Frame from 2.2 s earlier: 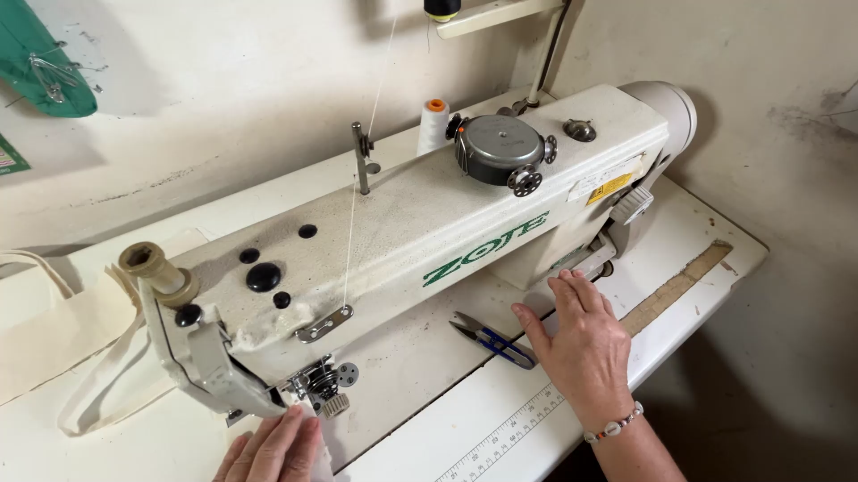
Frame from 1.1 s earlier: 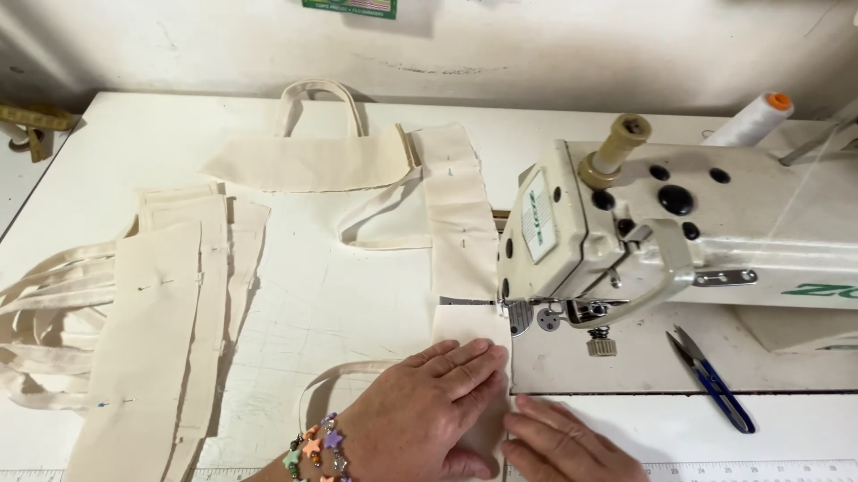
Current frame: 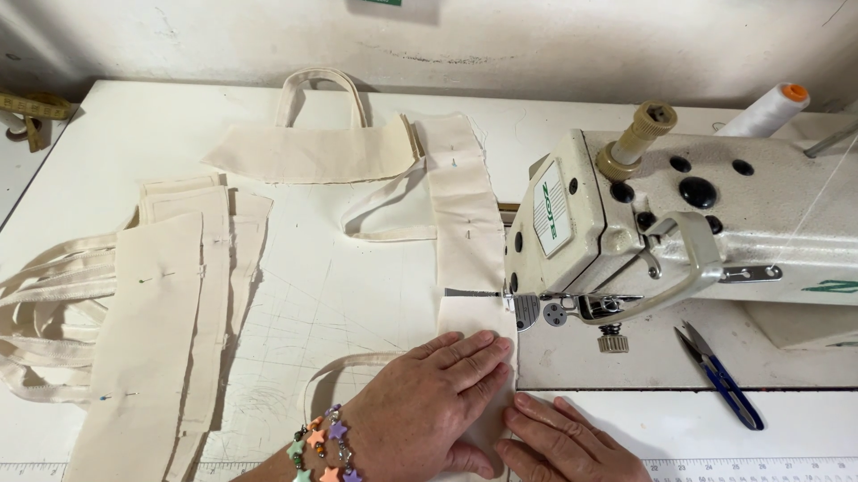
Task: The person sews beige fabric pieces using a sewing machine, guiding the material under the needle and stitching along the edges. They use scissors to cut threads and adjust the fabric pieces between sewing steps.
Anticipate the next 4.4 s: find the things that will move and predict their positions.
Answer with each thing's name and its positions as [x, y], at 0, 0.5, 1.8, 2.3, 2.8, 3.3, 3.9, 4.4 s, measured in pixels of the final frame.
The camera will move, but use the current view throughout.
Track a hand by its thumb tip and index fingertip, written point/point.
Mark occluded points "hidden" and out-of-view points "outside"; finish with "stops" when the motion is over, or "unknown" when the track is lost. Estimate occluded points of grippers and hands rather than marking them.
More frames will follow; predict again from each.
beige fabric panel with loop handle: [476, 372] [475, 373] [475, 368] [476, 364] [476, 363] [475, 360] stops
left hand: [494, 473]/[508, 370] [494, 472]/[508, 369] [499, 467]/[505, 369] [505, 463]/[506, 362] [503, 467]/[507, 361] [500, 455]/[502, 367] [499, 443]/[498, 361] [498, 441]/[499, 365]

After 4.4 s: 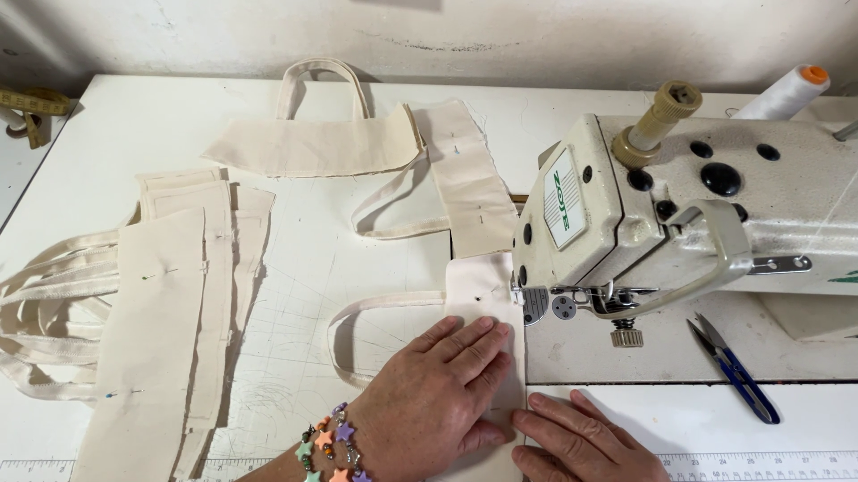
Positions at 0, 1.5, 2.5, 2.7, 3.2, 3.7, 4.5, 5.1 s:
beige fabric panel with loop handle: [484, 348] [483, 343] [482, 337] [482, 338] [483, 332] [484, 325] [486, 319] [485, 301]
left hand: [507, 437]/[507, 359] [504, 434]/[512, 380] [505, 418]/[513, 372] [509, 417]/[513, 372] [503, 403]/[517, 371] [501, 412]/[523, 387] [507, 413]/[486, 428] [505, 473]/[505, 388]
right hand: [517, 450]/[510, 447] [523, 453]/[514, 449] [519, 465]/[517, 452] [520, 468]/[516, 452] [530, 464]/[512, 449] [532, 472]/[511, 444] [533, 472]/[511, 439] [530, 465]/[517, 438]

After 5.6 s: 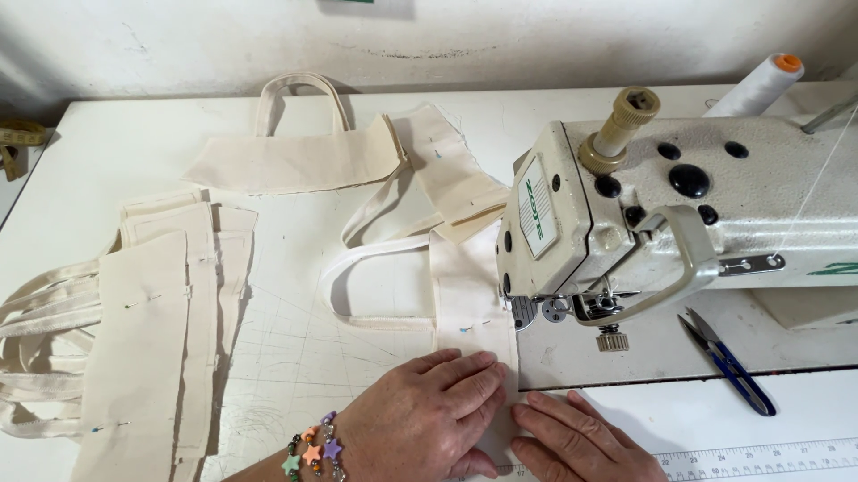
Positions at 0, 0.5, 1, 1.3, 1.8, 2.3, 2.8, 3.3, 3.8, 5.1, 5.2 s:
beige fabric panel with loop handle: [473, 305] [471, 302] [467, 287] [468, 277] [467, 275] [466, 273] [463, 264] [461, 254] [463, 250] [463, 244] [466, 238]
left hand: [505, 473]/[496, 388] [500, 463]/[496, 385] [498, 434]/[496, 359] [496, 416]/[493, 347] [499, 408]/[494, 339] [498, 400]/[494, 335] [494, 380]/[493, 320] [492, 364]/[493, 304] [491, 358]/[492, 301] stops
right hand: [526, 465]/[512, 445] [531, 462]/[513, 442] [524, 454]/[514, 441] [526, 457]/[513, 444] [528, 455]/[514, 444] [529, 461]/[514, 445] [530, 461]/[513, 444] [529, 455]/[514, 444] [530, 457]/[516, 446] [568, 456]/[555, 418] [645, 417]/[638, 360]

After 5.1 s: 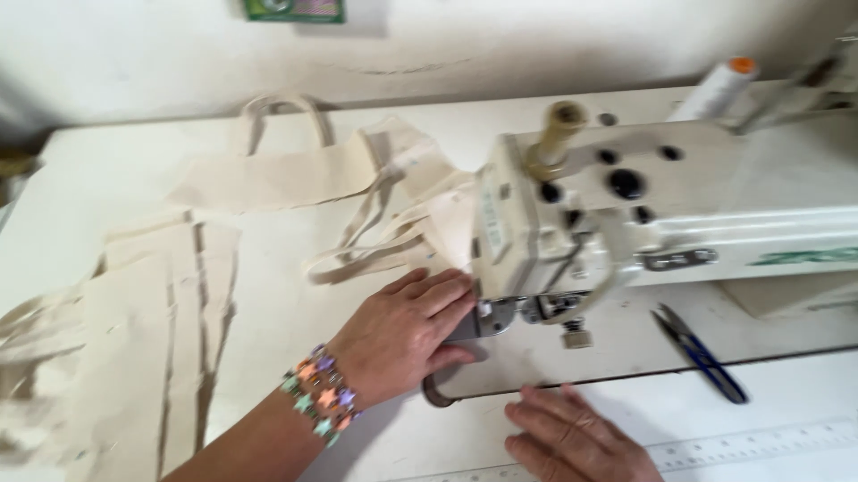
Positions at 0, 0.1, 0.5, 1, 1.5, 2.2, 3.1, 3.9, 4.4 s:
beige fabric panel with loop handle: [440, 252] [451, 244] [450, 240] [448, 240] [450, 238] [448, 239] [398, 268] [355, 362] outside
blue-handled thread snips: [700, 353] [700, 353] [700, 353] [700, 353] [700, 353] [700, 353] [689, 347] [707, 350] [510, 452]
left hand: [474, 359]/[471, 299] [473, 361]/[471, 300] [473, 358]/[470, 299] [475, 358]/[472, 298] [472, 362]/[471, 299] [473, 364]/[472, 302] [476, 353]/[466, 281] [437, 375]/[431, 359] [431, 465]/[404, 478]
right hand: [549, 454]/[536, 418] [622, 411]/[615, 356] [774, 329]/[825, 310] [739, 329]/[798, 314] [733, 333]/[796, 315] [719, 353]/[767, 326] [685, 350]/[694, 338] [707, 346]/[711, 338] [492, 453]/[489, 416]

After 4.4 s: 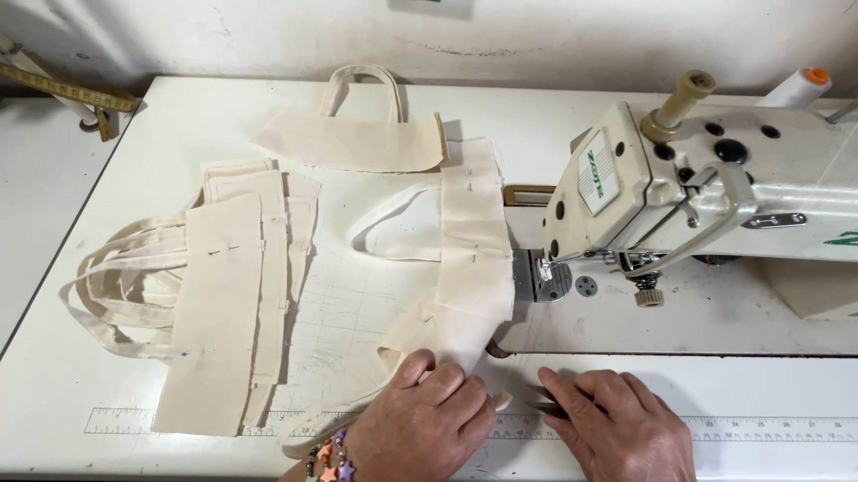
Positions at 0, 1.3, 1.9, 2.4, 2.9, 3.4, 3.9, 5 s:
beige fabric panel with loop handle: [436, 355] [442, 404] [442, 404] [442, 404] [442, 404] [442, 404] [442, 404] [518, 367]
beige fabric panel with loop handle: [475, 228] [466, 251] [449, 248] [455, 243] [450, 241] [437, 244] [416, 275] [433, 260]
blue-handled thread snips: [563, 404] [505, 441] [529, 448] [570, 348] [551, 347] [573, 386] [638, 333] [686, 310]
left hand: [501, 398]/[473, 408] [478, 361]/[486, 311] [445, 291]/[446, 293] [471, 291]/[474, 287] [470, 293]/[470, 293] [441, 298]/[437, 297] [412, 368]/[426, 294] [437, 333]/[447, 351]
right hand: [544, 404]/[548, 369] [472, 459]/[476, 397] [502, 458]/[502, 406] [572, 353]/[565, 345] [558, 335]/[559, 357] [536, 445]/[556, 371] [615, 345]/[639, 315] [618, 380]/[647, 322]

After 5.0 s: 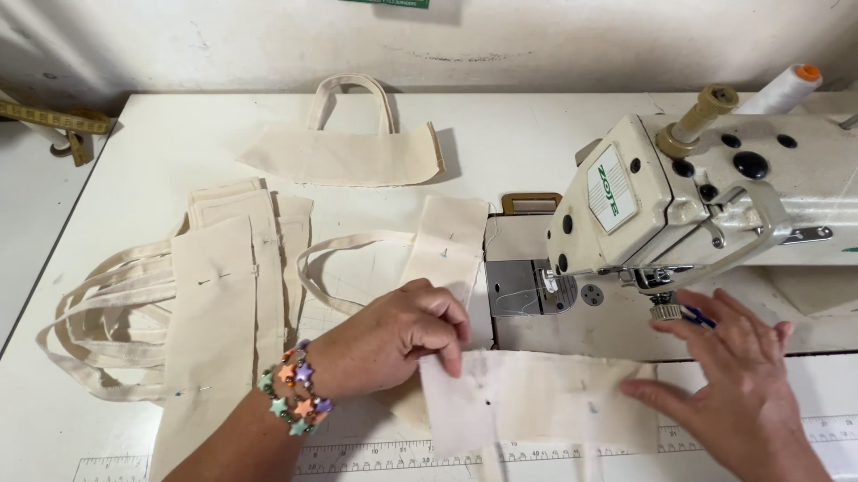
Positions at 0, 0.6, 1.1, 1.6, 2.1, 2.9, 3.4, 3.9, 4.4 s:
beige fabric panel with loop handle: [539, 402] [535, 394] [552, 407] [570, 395] [556, 382] [550, 381] [522, 377] [525, 388] [514, 403]
black-headed sewing pin: [487, 396] [487, 396] [487, 396] [487, 396] [520, 394] hidden hidden hidden hidden
left hand: [443, 354]/[455, 374] [479, 425]/[486, 359] [489, 424]/[504, 359] [522, 385]/[527, 349] [520, 380]/[519, 343] [514, 378]/[519, 341] [485, 378]/[498, 343] [475, 386]/[485, 367] [543, 384]/[554, 331]
right hand: [628, 388]/[653, 327] [546, 434]/[557, 413] [533, 442]/[563, 358] [532, 423]/[559, 360] [517, 401]/[534, 399] [661, 333]/[672, 330] [701, 274]/[738, 284] [607, 360]/[599, 340] [568, 363]/[575, 343]

